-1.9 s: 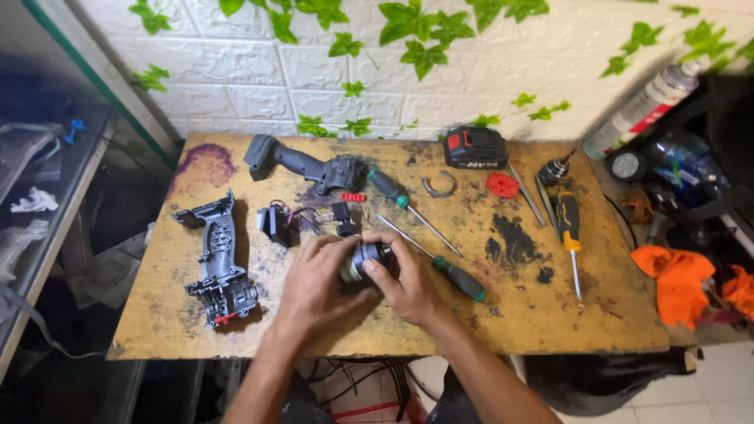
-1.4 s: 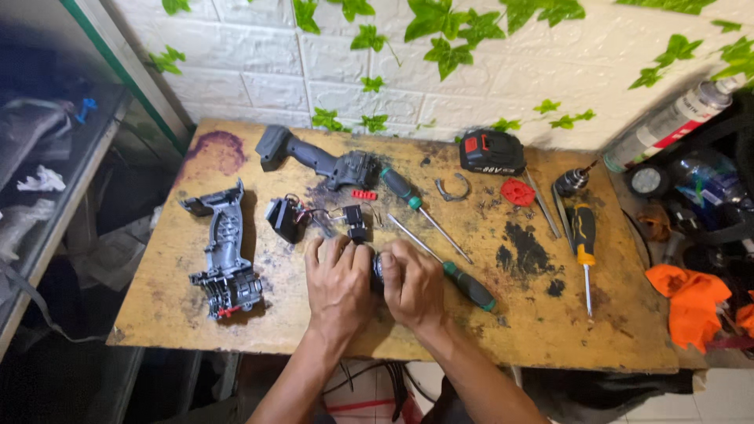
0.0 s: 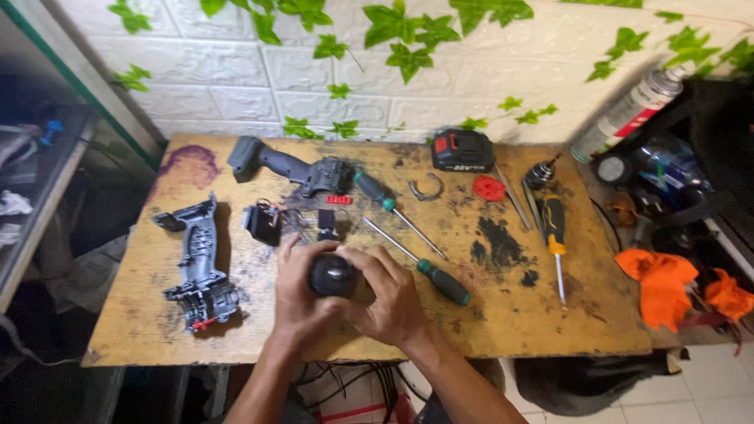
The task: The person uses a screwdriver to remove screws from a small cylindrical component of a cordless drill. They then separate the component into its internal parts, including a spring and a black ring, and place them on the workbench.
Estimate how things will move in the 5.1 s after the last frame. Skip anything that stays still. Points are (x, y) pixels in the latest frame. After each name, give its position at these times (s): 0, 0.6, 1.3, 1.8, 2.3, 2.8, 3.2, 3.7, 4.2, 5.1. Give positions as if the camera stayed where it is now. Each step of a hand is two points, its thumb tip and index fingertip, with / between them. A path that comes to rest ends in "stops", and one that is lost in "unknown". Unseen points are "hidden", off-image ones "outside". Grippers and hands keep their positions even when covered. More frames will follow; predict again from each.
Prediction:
black cylindrical drill motor and gearbox: (332, 277) (302, 275) stops
green and black screwdriver: (392, 208) (392, 208) (372, 189) (415, 185) (323, 240) (297, 244) (264, 245) (196, 253) (194, 246) (233, 211)
left hand: (344, 293)/(334, 247) (334, 271)/(315, 256) (337, 270)/(318, 255) (335, 270)/(318, 260) (333, 269)/(317, 260) (332, 268)/(315, 258) (330, 270)/(315, 257) (331, 270)/(315, 258) (332, 277)/(318, 257) (333, 263)/(317, 261)
right hand: (320, 306)/(338, 252) (420, 212)/(423, 208) (372, 197)/(376, 177) (454, 169)/(515, 111) (359, 249)/(398, 195) (318, 253)/(357, 198) (295, 239)/(317, 198) (281, 213)/(293, 202) (252, 209)/(276, 173) (301, 145)/(245, 168)

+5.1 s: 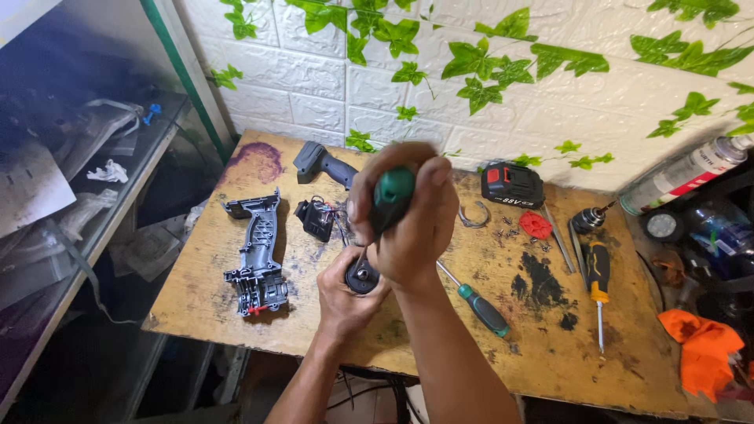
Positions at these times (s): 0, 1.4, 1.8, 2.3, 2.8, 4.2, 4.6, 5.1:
green and black screwdriver: (385, 210) (380, 205) (393, 184) (407, 182) (403, 178) (375, 209) (373, 203) (381, 200)
right hand: (438, 163)/(374, 174) (424, 170)/(373, 164) (374, 166)/(403, 164) (388, 169)/(422, 167) (390, 164)/(417, 164) (377, 167)/(394, 142) (397, 173)/(395, 142) (383, 177)/(396, 157)

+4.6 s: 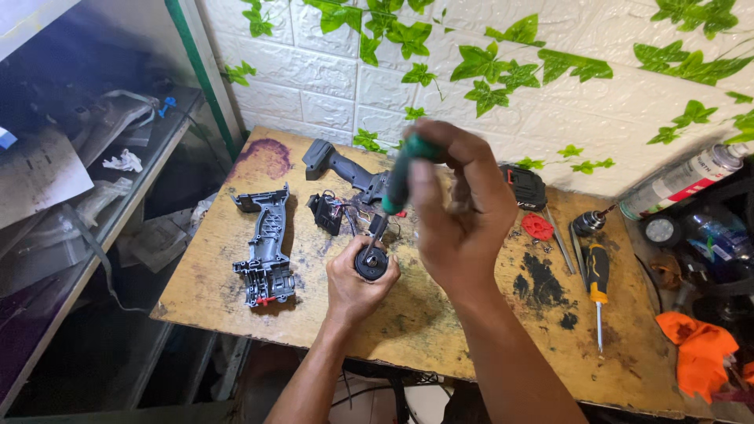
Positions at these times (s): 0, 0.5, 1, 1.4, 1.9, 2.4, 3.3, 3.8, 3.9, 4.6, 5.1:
green and black screwdriver: (396, 191) (402, 189) (393, 183) (396, 204) (402, 211) (402, 215) (434, 206) (442, 212) (443, 214) (429, 204) (409, 204)
right hand: (420, 163)/(419, 134) (404, 168)/(420, 147) (372, 178)/(416, 137) (402, 187)/(433, 148) (447, 201)/(441, 159) (427, 189)/(444, 165) (502, 179)/(468, 168) (511, 187)/(478, 176) (510, 190)/(481, 177) (468, 167)/(457, 163) (454, 163)/(446, 151)

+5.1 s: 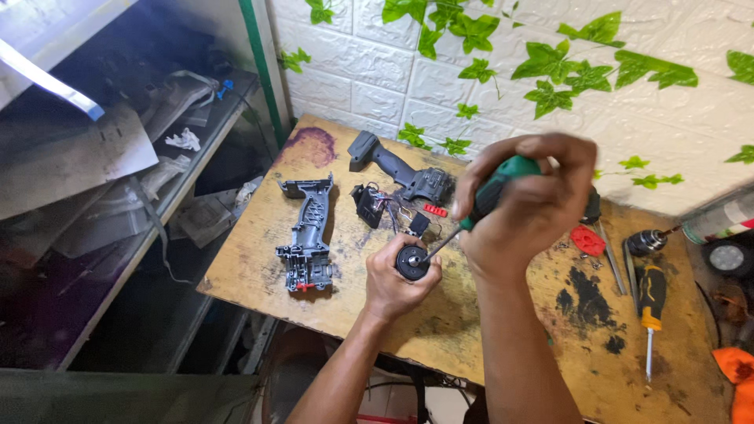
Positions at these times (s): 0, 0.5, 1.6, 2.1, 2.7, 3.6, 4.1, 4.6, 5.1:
green and black screwdriver: (478, 210) (478, 218) (471, 217) (483, 206) (481, 194) (478, 189) (484, 189) (512, 182) (464, 260)
right hand: (541, 171)/(522, 156) (568, 210)/(530, 165) (539, 183)/(530, 157) (470, 186)/(516, 141) (461, 217)/(472, 172) (439, 222)/(448, 181) (446, 216)/(451, 181) (462, 210)/(472, 175) (457, 289)/(454, 277)

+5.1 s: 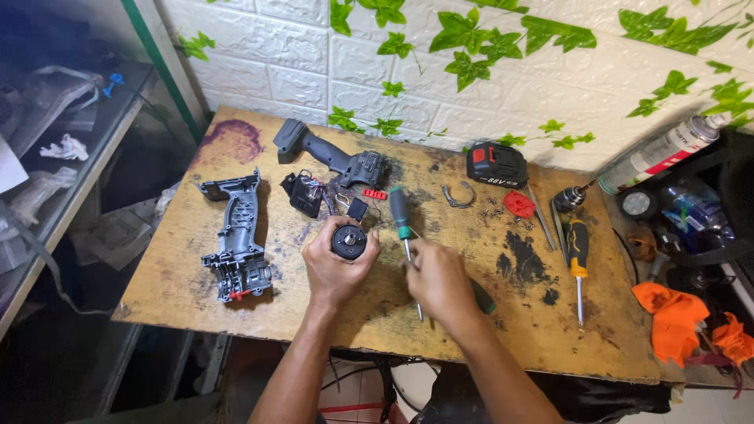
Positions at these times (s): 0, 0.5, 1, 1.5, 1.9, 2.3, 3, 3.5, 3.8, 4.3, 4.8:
green and black screwdriver: (406, 239) (390, 201) (390, 201) (390, 201) (390, 201) (390, 201) (390, 201) (390, 201) (390, 201) (390, 201) (410, 231)
left hand: (371, 234)/(358, 231) (373, 240)/(361, 232) (370, 243)/(362, 233) (370, 245)/(362, 231) (375, 239)/(362, 232) (372, 246)/(360, 234) (352, 245)/(350, 245) (373, 248)/(355, 243) (374, 240)/(361, 233) stops
right hand: (404, 269)/(400, 257) (372, 240)/(372, 236) (369, 242)/(365, 239) (367, 243)/(359, 238) (388, 216)/(376, 208) (347, 236)/(343, 232) (346, 246)/(354, 237) (354, 232)/(350, 238) (450, 214)/(455, 214) (477, 215)/(465, 211) (388, 234)/(404, 207)

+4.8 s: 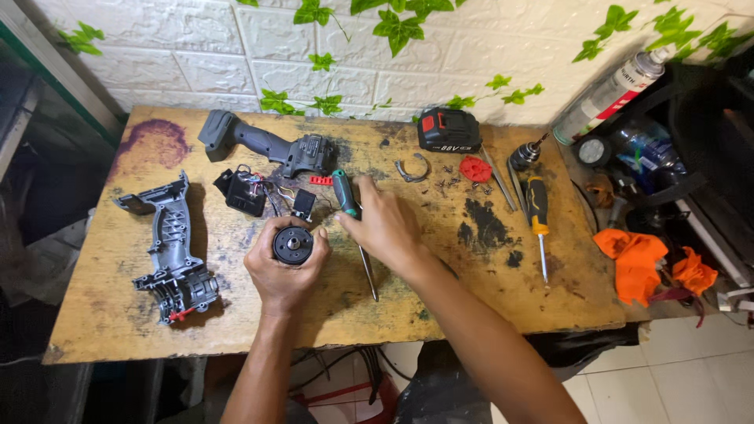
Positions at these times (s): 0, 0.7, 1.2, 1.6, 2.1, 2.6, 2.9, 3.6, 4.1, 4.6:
green and black screwdriver: (352, 218) (315, 191) (291, 196) (277, 195) (209, 181) (103, 169) (116, 154) (33, 141) hidden outside
right hand: (339, 222)/(353, 190) (369, 209)/(453, 131) (344, 209)/(407, 132) (334, 211)/(410, 127) (289, 145)/(360, 114) (268, 175)/(266, 120) (317, 132)/(315, 97) (284, 84)/(275, 90) (279, 110)/(260, 101) (228, 120)/(280, 95)

